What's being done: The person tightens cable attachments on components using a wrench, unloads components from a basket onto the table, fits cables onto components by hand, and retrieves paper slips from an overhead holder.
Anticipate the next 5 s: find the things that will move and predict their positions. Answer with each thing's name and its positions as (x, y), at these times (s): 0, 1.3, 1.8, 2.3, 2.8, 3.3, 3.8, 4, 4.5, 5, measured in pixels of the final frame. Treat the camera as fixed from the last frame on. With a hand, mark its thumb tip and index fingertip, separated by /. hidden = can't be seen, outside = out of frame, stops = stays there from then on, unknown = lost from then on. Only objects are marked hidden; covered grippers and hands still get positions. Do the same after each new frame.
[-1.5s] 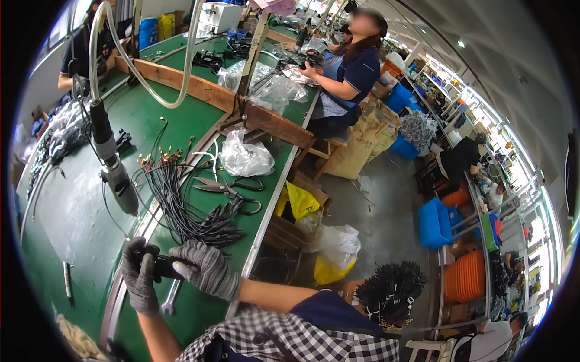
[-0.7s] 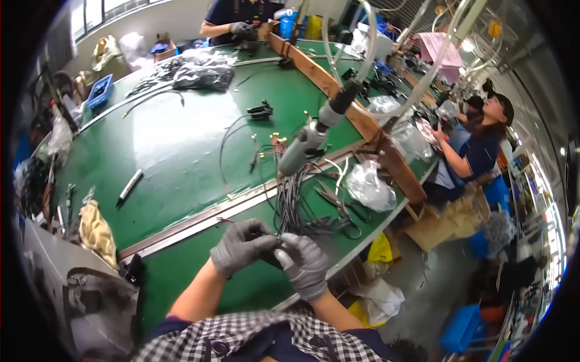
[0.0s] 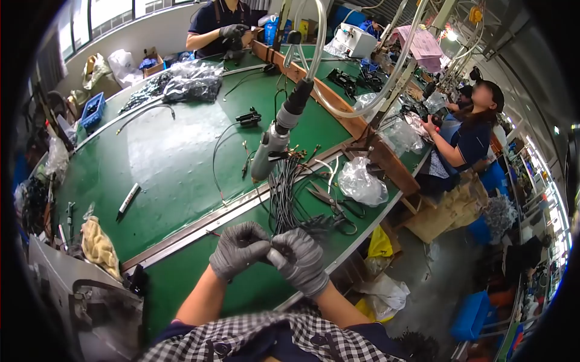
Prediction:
black component with attached cable: (266, 253) (258, 247) (257, 248) (254, 258) (254, 264) (245, 243) (233, 245) (236, 241) (242, 246) (258, 254)
left hand: (267, 247)/(265, 241) (257, 230)/(263, 228) (258, 231)/(265, 225) (259, 239)/(264, 234) (260, 248)/(264, 243) (258, 246)/(257, 225) (230, 240)/(232, 227) (235, 231)/(238, 219) (242, 232)/(250, 221) (255, 244)/(261, 225)
right hand: (270, 253)/(275, 243) (265, 249)/(271, 244) (260, 253)/(264, 244) (260, 258)/(258, 256) (258, 265)/(257, 262) (256, 249)/(257, 234) (284, 252)/(281, 236) (272, 252)/(273, 232) (250, 248)/(256, 237) (258, 256)/(262, 247)

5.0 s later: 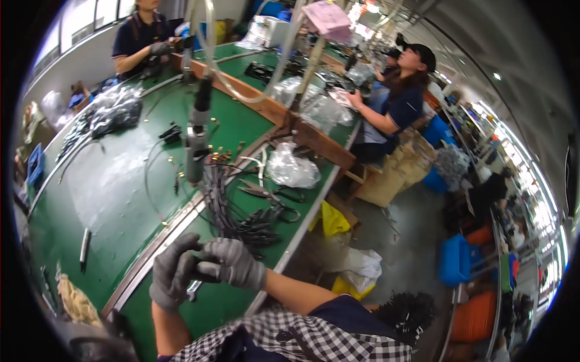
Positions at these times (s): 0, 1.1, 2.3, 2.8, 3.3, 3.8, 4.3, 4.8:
black component with attached cable: (199, 265) (198, 270) (155, 261) (129, 266) (159, 266) (158, 267) (163, 263) (166, 249)
silver open-end wrench: (194, 289) hidden (195, 277) (196, 288) (205, 254) (188, 263) (182, 257) (193, 251)
left hand: (190, 257)/(193, 236) (194, 259)/(194, 238) (145, 243)/(151, 230) (125, 249)/(125, 239) (146, 240)/(156, 240) (143, 233)/(161, 246) (146, 229)/(166, 241) (143, 226)/(162, 232)
right hand: (201, 267)/(203, 257) (201, 266)/(203, 260) (200, 258)/(202, 258) (211, 275)/(210, 277) (212, 265)/(203, 259) (191, 267)/(197, 261) (182, 261)/(195, 255) (193, 257)/(190, 251)

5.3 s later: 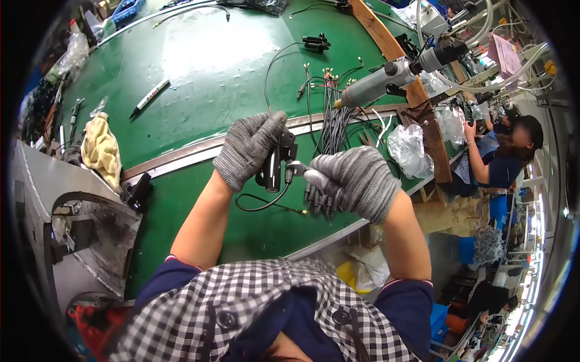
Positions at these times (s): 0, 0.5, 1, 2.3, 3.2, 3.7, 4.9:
black component with attached cable: (277, 159) (275, 153) (281, 150) (290, 156) (284, 155) stops
silver open-end wrench: (304, 171) (295, 160) (309, 167) (307, 164) (308, 158) (325, 167) (306, 157)
right hand: (313, 173)/(327, 172) (295, 172)/(305, 175) (315, 171)/(314, 172) (307, 171)/(303, 161) (307, 167)/(313, 165) (334, 173)/(334, 174) (294, 169)/(293, 167)

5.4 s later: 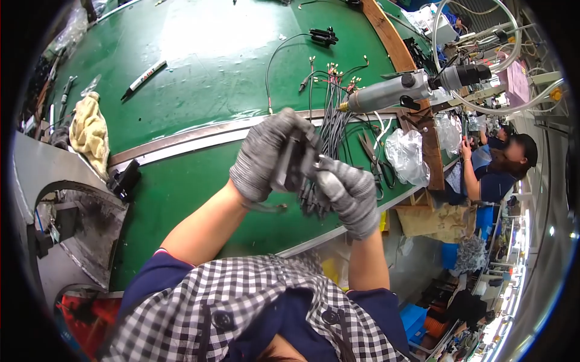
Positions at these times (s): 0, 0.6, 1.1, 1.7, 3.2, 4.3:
black component with attached cable: (294, 161) (284, 170) (289, 155) (288, 173) (278, 142) (288, 155)
silver open-end wrench: (321, 165) (311, 176) (309, 155) (319, 182) (303, 174) (313, 164)
left hand: (294, 115)/(306, 133) (300, 122)/(296, 135) (280, 109)/(291, 126) (301, 125)/(296, 137) (272, 102)/(284, 117) (296, 118)/(296, 136)
right hand: (320, 177)/(315, 166) (322, 184)/(328, 175) (295, 163)/(293, 158) (329, 184)/(333, 176) (309, 181)/(310, 180) (317, 171)/(335, 173)

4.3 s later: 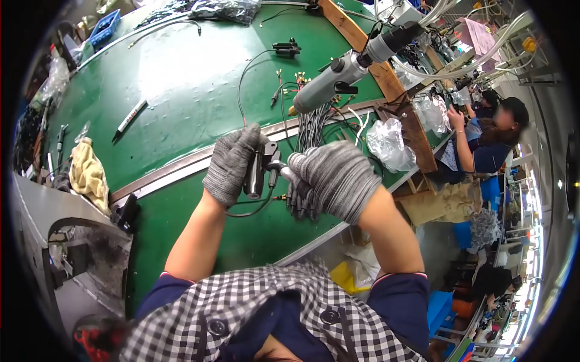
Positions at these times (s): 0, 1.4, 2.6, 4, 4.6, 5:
black component with attached cable: (260, 166) (282, 196) (246, 166) (251, 217) (247, 70) (247, 70)
silver open-end wrench: (282, 168) hidden (295, 173) hidden (256, 223) (256, 223)
left hand: (259, 130)/(266, 147) (269, 154)/(263, 157) (240, 125)/(252, 138) (216, 195)/(219, 187) (160, 307)/(158, 300) outside
right hand: (287, 174)/(305, 173) (288, 185)/(285, 180) (298, 181)/(303, 178) (237, 199)/(230, 186) (266, 78)/(260, 75) (135, 225)/(116, 209)

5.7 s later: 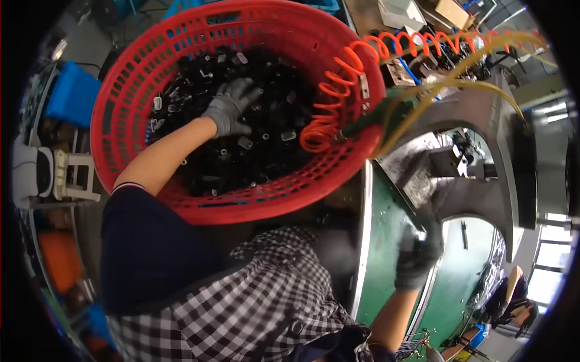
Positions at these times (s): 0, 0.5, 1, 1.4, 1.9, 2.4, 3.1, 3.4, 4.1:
black component without cable: (419, 226) (414, 255) stops
handful of black components: hidden (269, 105) (258, 101) (257, 99) (255, 80) (280, 92) (481, 316) (453, 291) (460, 281)
left hand: (246, 136)/(261, 95) (262, 124)/(261, 86) (258, 115)/(253, 91) (259, 91)/(272, 101) (251, 64)/(274, 70) (321, 112)/(341, 107) (447, 335)/(451, 322) (441, 285)/(444, 275) (454, 288)/(466, 280)
right hand: (400, 225)/(417, 207) (277, 100)/(300, 85) (262, 105)/(280, 94) (249, 111)/(260, 99) (251, 89)/(272, 62) (279, 147)/(317, 83) (438, 336)/(465, 330) (445, 301)/(463, 300) (456, 290)/(460, 285)

